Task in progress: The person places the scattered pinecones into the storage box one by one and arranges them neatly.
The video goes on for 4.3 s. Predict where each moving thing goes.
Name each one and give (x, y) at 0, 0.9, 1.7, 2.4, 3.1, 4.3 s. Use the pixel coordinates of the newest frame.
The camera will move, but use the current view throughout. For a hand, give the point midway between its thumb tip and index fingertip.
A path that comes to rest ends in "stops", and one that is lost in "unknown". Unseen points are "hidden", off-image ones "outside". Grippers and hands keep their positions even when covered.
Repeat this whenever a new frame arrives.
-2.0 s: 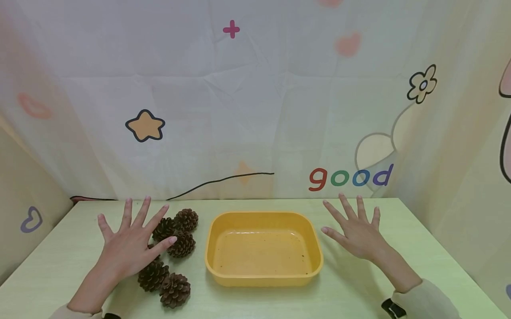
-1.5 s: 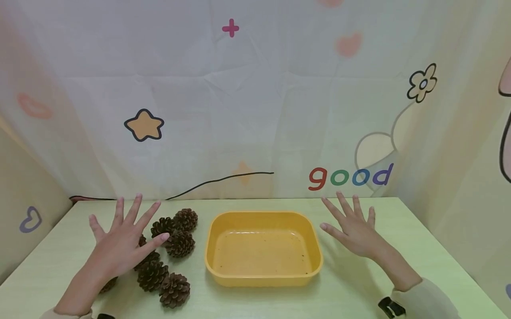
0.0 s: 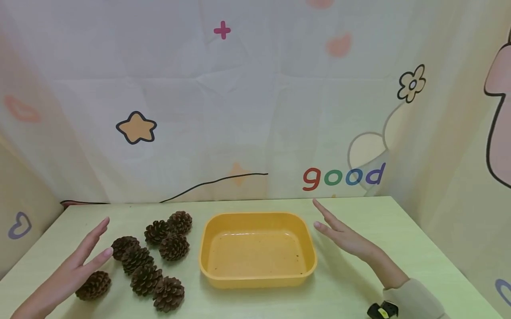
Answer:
brown pinecone: (93, 285) (93, 285) (93, 285) (97, 283) (111, 267) (201, 247)
left hand: (123, 227) (114, 249) unknown
right hand: (313, 208) (305, 218) (301, 227) (301, 228) unknown

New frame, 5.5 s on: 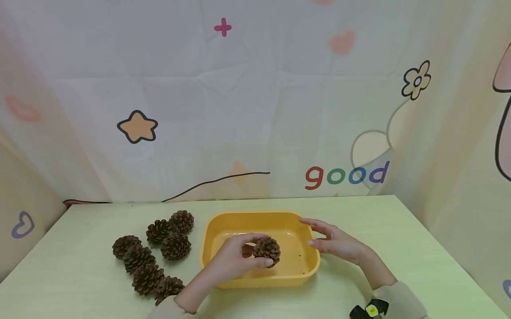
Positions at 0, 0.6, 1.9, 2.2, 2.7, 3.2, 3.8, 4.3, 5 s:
brown pinecone: (267, 252) (282, 252) (298, 262) stops
left hand: (273, 242) (289, 243) (302, 259) (300, 259) (301, 258) (297, 251) (283, 242) (253, 242) (212, 251)

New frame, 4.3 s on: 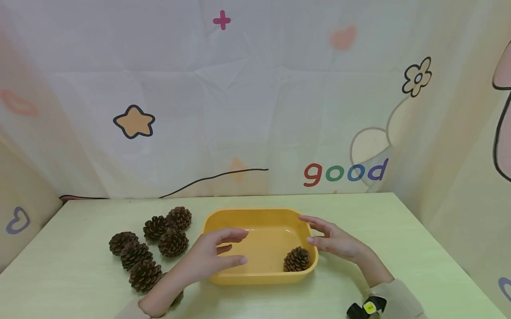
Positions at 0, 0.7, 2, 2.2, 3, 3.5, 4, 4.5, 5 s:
brown pinecone: (175, 298) (175, 298) (175, 298) (175, 298) (168, 290) stops
left hand: (252, 240) (210, 248) (180, 269) (181, 272) (181, 279) (182, 280) (182, 282) (183, 282) (186, 277)

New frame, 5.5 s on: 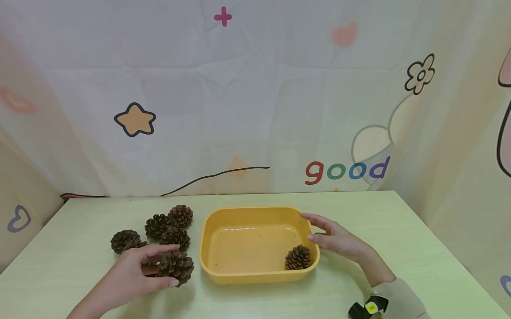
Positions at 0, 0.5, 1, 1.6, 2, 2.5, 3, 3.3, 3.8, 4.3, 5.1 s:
brown pinecone: (176, 269) (210, 252) (239, 246) (259, 250) (267, 256) (271, 259) stops
left hand: (189, 255) (218, 241) (246, 236) (265, 241) (275, 248) (278, 252) (279, 253) (278, 252) (279, 251) (267, 245) (220, 234)

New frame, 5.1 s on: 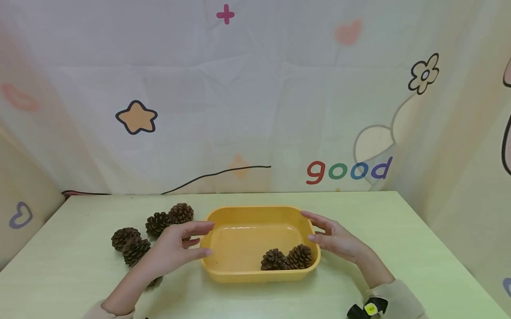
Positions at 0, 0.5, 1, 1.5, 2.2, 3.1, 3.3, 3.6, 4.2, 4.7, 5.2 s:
brown pinecone: (154, 281) (154, 281) (154, 281) (154, 281) (154, 281) (151, 275) (153, 274) (157, 270) (171, 255) (195, 247) (215, 247)
left hand: (220, 233) (187, 239) (167, 245) (160, 252) (157, 257) (163, 261) (164, 260) (169, 256) (181, 240) (203, 234) (223, 235)

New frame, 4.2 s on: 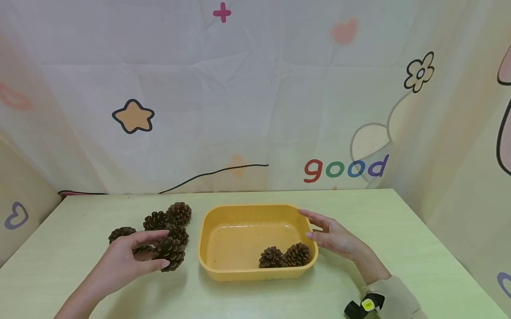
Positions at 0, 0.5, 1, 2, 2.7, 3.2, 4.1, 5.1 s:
brown pinecone: (168, 253) (193, 245) (213, 245) (243, 255) (247, 257) stops
left hand: (179, 239) (201, 232) (221, 234) (252, 244) (256, 250) (256, 250) (241, 240) (168, 231)

